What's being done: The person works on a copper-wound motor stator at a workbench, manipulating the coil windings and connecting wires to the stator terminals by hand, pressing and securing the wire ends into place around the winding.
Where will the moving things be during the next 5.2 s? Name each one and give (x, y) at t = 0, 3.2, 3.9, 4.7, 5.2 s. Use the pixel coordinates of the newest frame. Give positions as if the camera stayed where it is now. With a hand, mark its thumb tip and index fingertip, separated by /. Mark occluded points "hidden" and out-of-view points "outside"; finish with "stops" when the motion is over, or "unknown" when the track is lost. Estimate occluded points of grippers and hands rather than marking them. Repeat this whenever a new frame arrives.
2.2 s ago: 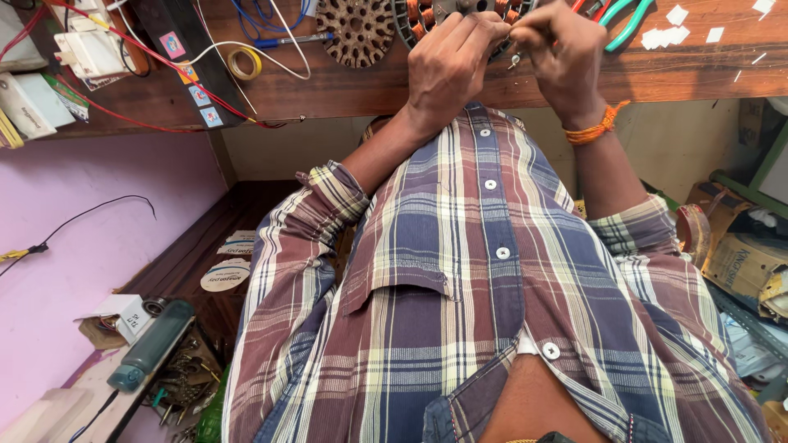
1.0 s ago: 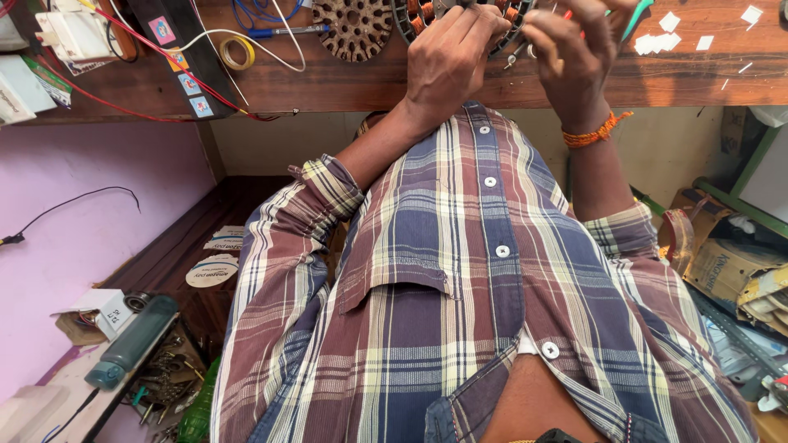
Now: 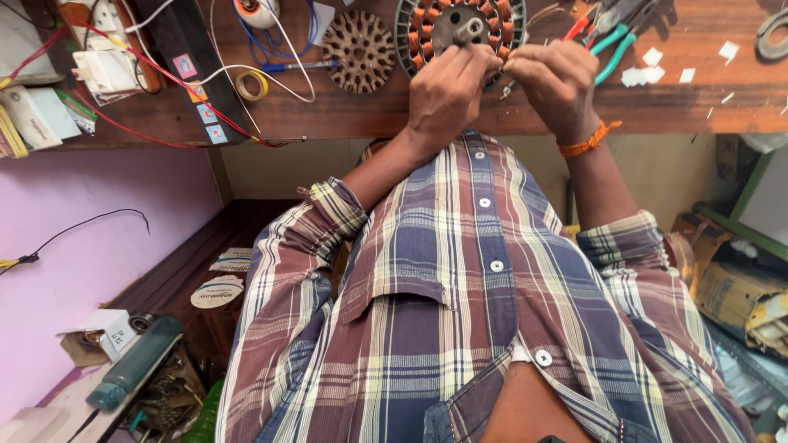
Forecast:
right hand: (512, 61)/(513, 64) outside (359, 31)/outside (328, 46)/outside outside

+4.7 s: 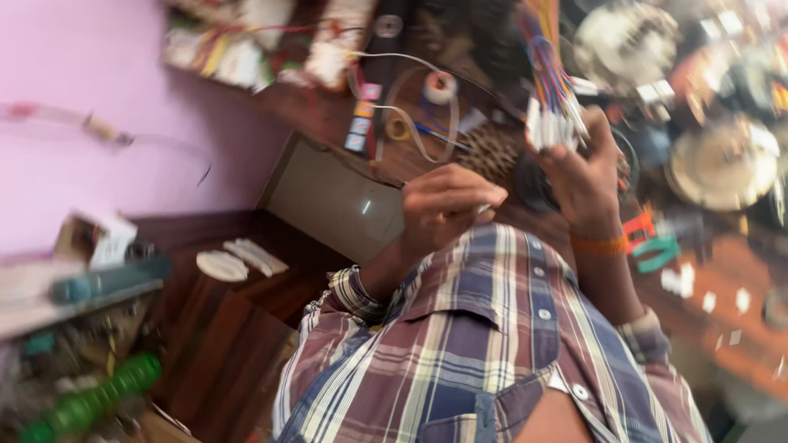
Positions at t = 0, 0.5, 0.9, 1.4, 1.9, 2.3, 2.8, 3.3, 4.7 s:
red wire with white sleeve: hidden hidden (422, 146) (485, 148) (529, 153) (583, 137) (554, 181) (539, 194) (512, 171)
yellow wire with white sleeve: hidden hidden (429, 132) (491, 150) (529, 151) hidden hidden hidden hidden
blue wire with white sleeve: hidden hidden (437, 154) (482, 151) (525, 161) hidden hidden hidden hidden
left hand: (496, 207)/(501, 193) (375, 147)/(372, 137) (407, 127)/(394, 119) (489, 128)/(473, 129) (522, 144)/(523, 114) (553, 147)/(551, 132) (511, 154)/(510, 142) (536, 215)/(553, 193) (569, 199)/(581, 189)
right hand: (555, 146)/(568, 125) outside (494, 53)/(493, 60) (488, 163)/(498, 139) (529, 159)/(532, 158) (589, 136)/(590, 138) (605, 212)/(612, 220) (550, 208)/(561, 208) (592, 214)/(601, 207)

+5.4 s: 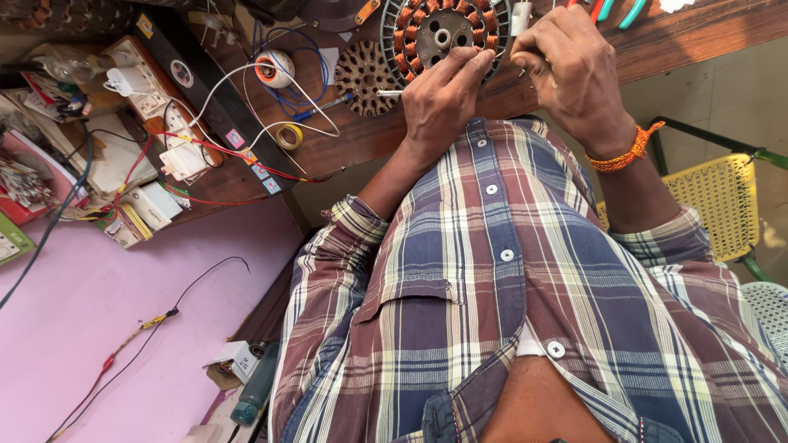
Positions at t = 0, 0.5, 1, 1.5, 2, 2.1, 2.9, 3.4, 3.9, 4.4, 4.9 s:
left hand: (480, 70)/(491, 49) (487, 67)/(490, 55) (478, 72)/(483, 54) (479, 70)/(480, 54) (483, 67)/(484, 53) (483, 69)/(488, 55) (481, 72)/(473, 68) (472, 73)/(464, 67) (467, 74)/(454, 71) (465, 77)/(455, 75) (477, 78)/(473, 70)
right hand: (518, 57)/(528, 54) (502, 36)/(511, 32) (501, 71)/(503, 70) (499, 55)/(502, 53) (495, 76)/(499, 68) (500, 72)/(505, 64) (488, 62)/(499, 62) (482, 58)/(486, 54) (478, 63)/(482, 54) (461, 57)/(472, 50) (495, 66)/(501, 65)

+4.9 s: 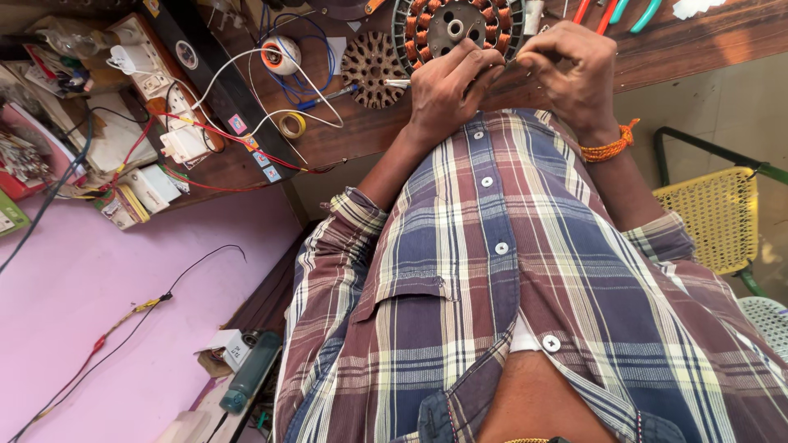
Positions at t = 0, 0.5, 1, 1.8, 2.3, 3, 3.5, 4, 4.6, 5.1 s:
copper-wound motor stator: (458, 30) (458, 30) (458, 30) (458, 30) (458, 30) (458, 30) (456, 38) (451, 39) (428, 25) (428, 25)
red wire with white sleeve: (404, 84) (452, 61) (432, 58) (428, 48) (418, 49) (408, 45) (430, 58) (460, 49) (428, 40) (428, 40)
left hand: (500, 68)/(497, 58) (493, 59)/(490, 52) (494, 58)/(489, 49) (498, 57)/(493, 42) (497, 53)/(492, 40) (505, 44)/(500, 33) (389, 19)/(371, 33) (465, 120)/(447, 86) (477, 103)/(477, 69) (470, 90)/(467, 61)
right hand: (519, 56)/(525, 55) (510, 71)/(515, 63) (506, 62)/(516, 58) (502, 57)/(511, 50) (516, 33)/(513, 26) (519, 42)/(521, 42) (540, 16)/(519, 33) (524, 7)/(520, 21) (485, 94)/(488, 85) (497, 97)/(496, 86)

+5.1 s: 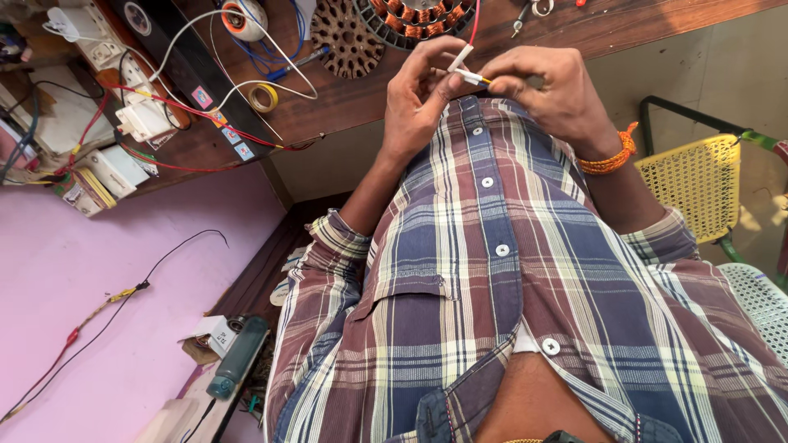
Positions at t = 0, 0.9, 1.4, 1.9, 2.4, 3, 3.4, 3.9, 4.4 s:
yellow wire with white sleeve: (484, 81) (464, 61) (355, 68) (373, 55) (429, 59) (449, 52) (450, 51) (456, 50) (476, 29)
left hand: (460, 78)/(456, 45) (395, 53)/(384, 25) (334, 49)/(337, 39) (375, 64)/(374, 52) (430, 68)/(430, 55) (445, 64)/(445, 50) (448, 62)/(446, 48) (450, 61)/(450, 45) (469, 35)/(472, 13)
right hand: (489, 88)/(487, 75) (507, 57)/(521, 51) outside (467, 21)/(470, 9) (475, 15)/(487, 10) (492, 18)/outside (491, 20)/(493, 8) (499, 30)/(493, 23) (514, 34)/(518, 27)

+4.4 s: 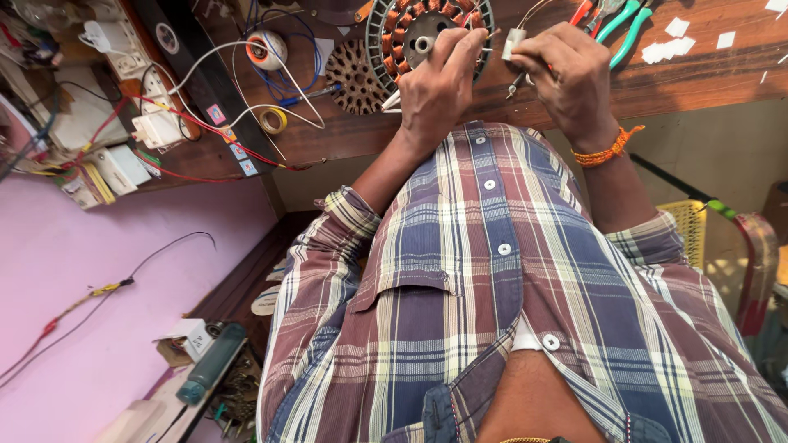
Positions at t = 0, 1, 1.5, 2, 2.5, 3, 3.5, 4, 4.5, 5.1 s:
yellow wire with white sleeve: (483, 47) (479, 55) (482, 54) (489, 67) (493, 59) (483, 67) (483, 68) (483, 72) (493, 73) (492, 68)
left hand: (476, 52)/(481, 31) (473, 65)/(479, 52) (469, 71)/(482, 51) (476, 72)/(486, 52) (489, 68)/(486, 58) (479, 71)/(477, 57) (479, 80)/(478, 64) (480, 82)/(479, 67) (488, 78)/(486, 66) (488, 76)/(485, 66)
right hand: (518, 56)/(522, 50) (490, 57)/(495, 52) (499, 60)/(504, 60) (501, 67)/(504, 60) (495, 46)/(502, 43) (490, 69)/(494, 61) (493, 67)/(497, 63) (493, 75)/(500, 70) (499, 79)/(505, 70) (493, 72)/(501, 66)

